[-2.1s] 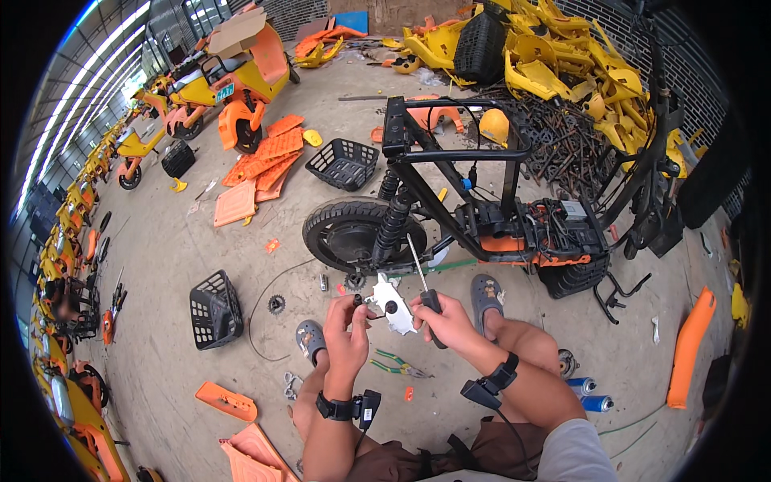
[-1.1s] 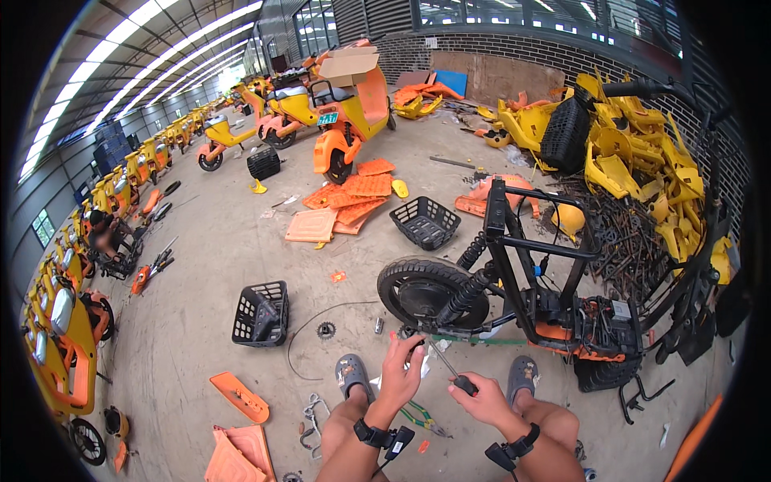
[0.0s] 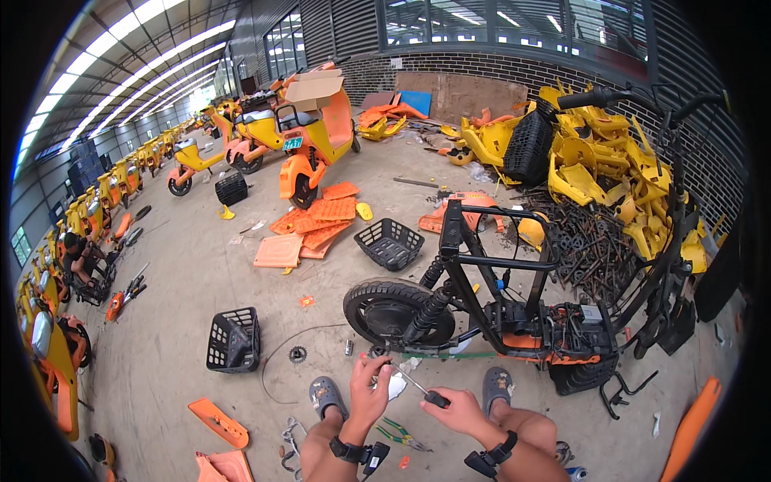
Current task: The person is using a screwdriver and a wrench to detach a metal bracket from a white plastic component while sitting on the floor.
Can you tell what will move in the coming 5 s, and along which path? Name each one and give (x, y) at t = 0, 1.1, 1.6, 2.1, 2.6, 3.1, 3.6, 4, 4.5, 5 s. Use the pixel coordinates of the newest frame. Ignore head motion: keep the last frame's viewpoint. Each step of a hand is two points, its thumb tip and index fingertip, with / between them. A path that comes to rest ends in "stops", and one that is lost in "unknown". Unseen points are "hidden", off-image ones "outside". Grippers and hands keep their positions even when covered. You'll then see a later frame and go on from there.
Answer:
black-handled screwdriver: (425, 390) (433, 387) (424, 390) (421, 396) (425, 388) (424, 393) (424, 396) (457, 378) (427, 398) (444, 385)
white plastic component with black cable: (396, 384) (397, 376) (397, 379) (394, 387) (393, 379) (397, 386) (394, 394) (417, 399) (411, 407) (416, 389)
left hand: (388, 368)/(389, 360) (390, 368)/(390, 360) (388, 369)/(388, 360) (388, 368)/(388, 360) (389, 369)/(389, 362) (390, 370)/(392, 361) (390, 371)/(392, 364) (398, 372)/(400, 367) (384, 368)/(391, 363) (339, 364)/(326, 357)
right hand: (424, 405)/(429, 394) (429, 397)/(434, 385) (425, 402)/(430, 391) (423, 405)/(426, 394) (426, 401)/(430, 391) (426, 405)/(428, 394) (429, 408)/(430, 400) (440, 381)/(444, 378) (411, 406)/(412, 405) (423, 388)/(424, 389)

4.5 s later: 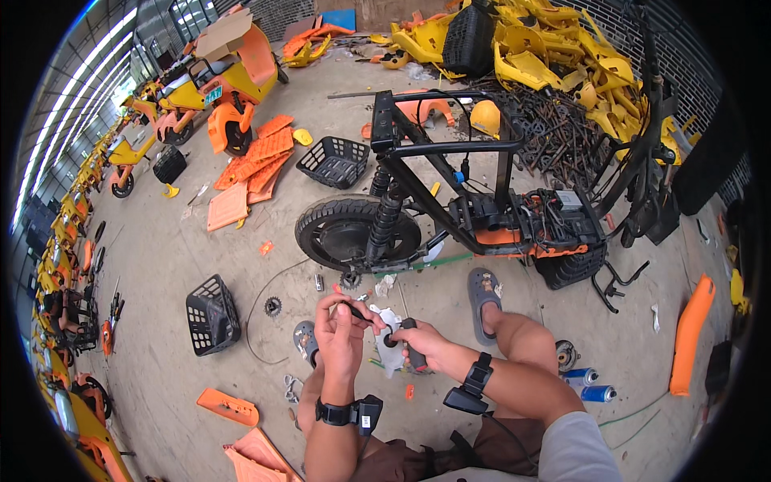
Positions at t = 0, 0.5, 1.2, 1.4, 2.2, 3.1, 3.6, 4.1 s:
black-handled screwdriver: (407, 323) (421, 305) (430, 292) (429, 295) (419, 301) stops
white plastic component with black cable: (389, 341) (391, 317) (398, 306) stops
left hand: (340, 306)/(348, 298) (299, 312)/(286, 307) (384, 312)/(375, 294) (378, 311)/(365, 298) (387, 322)/(383, 306) (390, 320)/(383, 311) (390, 320)/(381, 306) (393, 321)/(381, 301)
right hand: (392, 336)/(393, 335) (398, 314)/(400, 314) (405, 309)/(412, 296) (405, 307)/(409, 296) (399, 320)/(403, 307) (400, 319)/(403, 306) (400, 314)/(404, 307) (402, 311)/(402, 307)

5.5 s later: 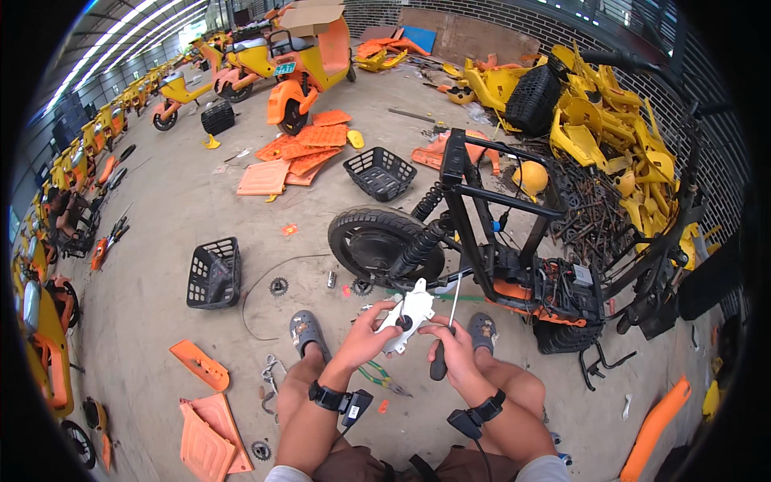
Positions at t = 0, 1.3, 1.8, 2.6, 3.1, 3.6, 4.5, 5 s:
white plastic component with black cable: (407, 318) (430, 316) (429, 316) (442, 322) (439, 320) (423, 319) (432, 322) (433, 321)
left hand: (400, 330)/(398, 308) (418, 332)/(414, 312) (418, 331)/(412, 312) (432, 335)/(429, 317) (430, 334)/(424, 316) (414, 334)/(408, 318) (428, 335)/(421, 315) (426, 331)/(421, 317)
right hand: (436, 328)/(432, 320) (428, 331)/(439, 313) (426, 332)/(436, 314) (438, 337)/(449, 320) (434, 336)/(445, 320) (419, 335)/(428, 319) (431, 339)/(437, 332) (430, 337)/(438, 327)

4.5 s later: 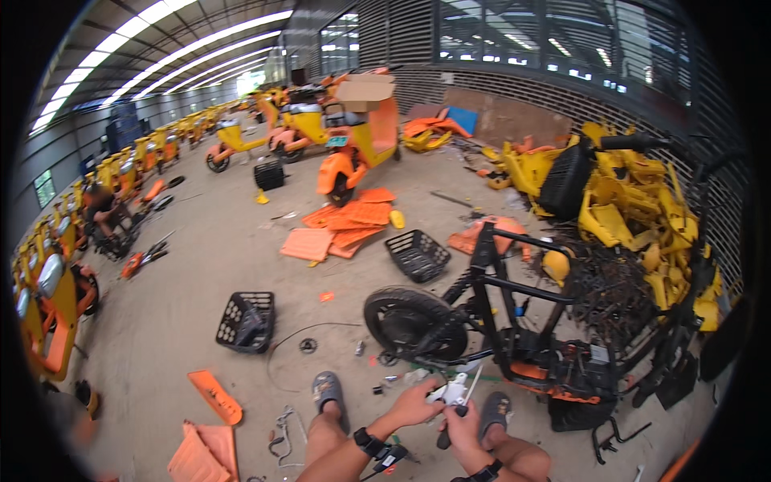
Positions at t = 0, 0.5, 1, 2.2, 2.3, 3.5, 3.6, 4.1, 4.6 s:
black-handled screwdriver: (464, 406) (466, 404) (466, 416) (424, 387) (425, 387) (422, 390) (424, 389) (421, 394) (428, 387)
white plastic component with black cable: (449, 393) (450, 392) (382, 353) (359, 334) (354, 337) (376, 342) (375, 343) (367, 344) (371, 355)
left hand: (444, 403)/(440, 386) (443, 400)/(440, 387) (378, 354)/(375, 346) (369, 342)/(359, 336) (367, 342)/(357, 335) (387, 352)/(383, 348) (387, 351)/(382, 347) (378, 349)/(377, 348) (357, 346)/(379, 350)
right hand: (447, 408)/(453, 402) (446, 405)/(454, 398) (465, 406)/(464, 401) (420, 382)/(413, 383) (422, 383)/(416, 385) (418, 401)/(421, 384) (419, 401)/(421, 385) (420, 408)/(423, 391) (437, 400)/(434, 388)

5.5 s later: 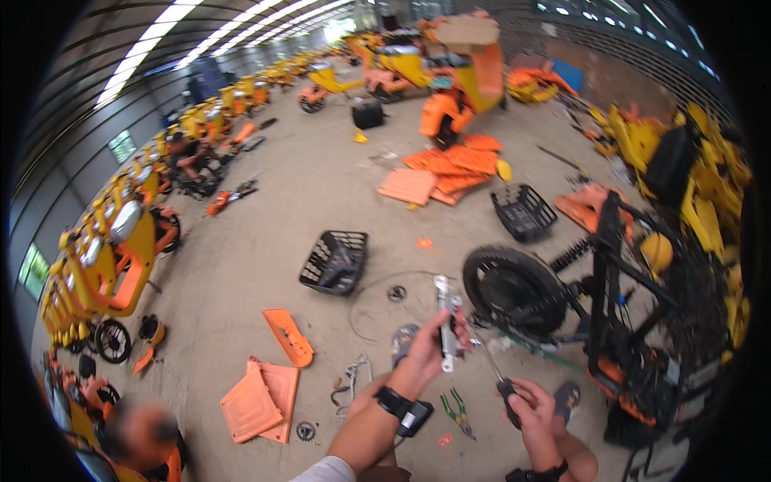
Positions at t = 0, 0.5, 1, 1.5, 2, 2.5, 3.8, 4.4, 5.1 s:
black-handled screwdriver: (501, 381) (497, 391) (494, 391) (482, 396) (480, 393) (505, 378) (544, 362) (535, 365) (519, 370)
white plastic component with black cable: (447, 323) (448, 330) (453, 339) (445, 342) (441, 341) (450, 342) (501, 356) (498, 351) (484, 347)
left hand: (443, 311)/(461, 313) (435, 303)/(470, 319) (441, 309)/(476, 331) (432, 312)/(471, 334) (427, 310)/(471, 331) (433, 311)/(476, 334) (500, 333)/(509, 349) (509, 337)/(508, 345) (500, 345)/(494, 343)
right hand: (510, 399)/(510, 381) (506, 409)/(512, 391) (503, 408)/(507, 391) (504, 402)/(488, 396) (507, 396)/(487, 395) (527, 386)/(509, 382) (550, 376)/(538, 363) (539, 379)/(530, 369) (519, 382)/(512, 373)

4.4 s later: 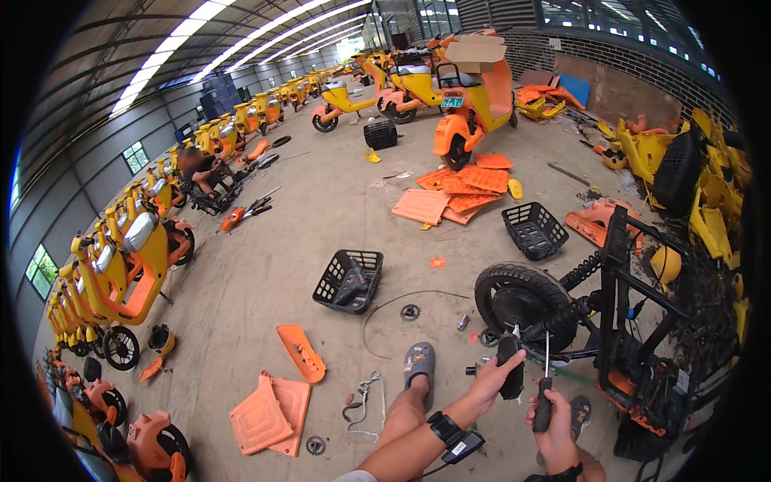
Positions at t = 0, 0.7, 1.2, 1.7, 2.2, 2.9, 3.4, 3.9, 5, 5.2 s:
black-handled screwdriver: (546, 380) (530, 384) (542, 381) (540, 378) (536, 378) (544, 379) (534, 377) (547, 381) (505, 404) (508, 404)
white plastic component with black cable: (510, 366) (496, 363) (505, 370) (486, 365) (484, 366) (496, 372) (475, 369) (485, 370) (459, 360) (462, 360)
left hand: (521, 352)/(519, 361) (511, 360)/(506, 359) (521, 361)/(516, 364) (497, 342)/(495, 363) (479, 331)/(490, 362) (495, 337)/(505, 362) (470, 331)/(482, 368) (478, 332)/(489, 371) (451, 322)/(466, 357) (455, 322)/(470, 358)
right hand: (550, 393)/(541, 384) (529, 395)/(523, 388) (538, 395)/(535, 384) (535, 392)/(532, 384) (531, 393)/(529, 384) (539, 393)/(536, 385) (529, 391)/(526, 384) (540, 395)/(539, 386) (511, 424)/(520, 406) (514, 425)/(522, 407)

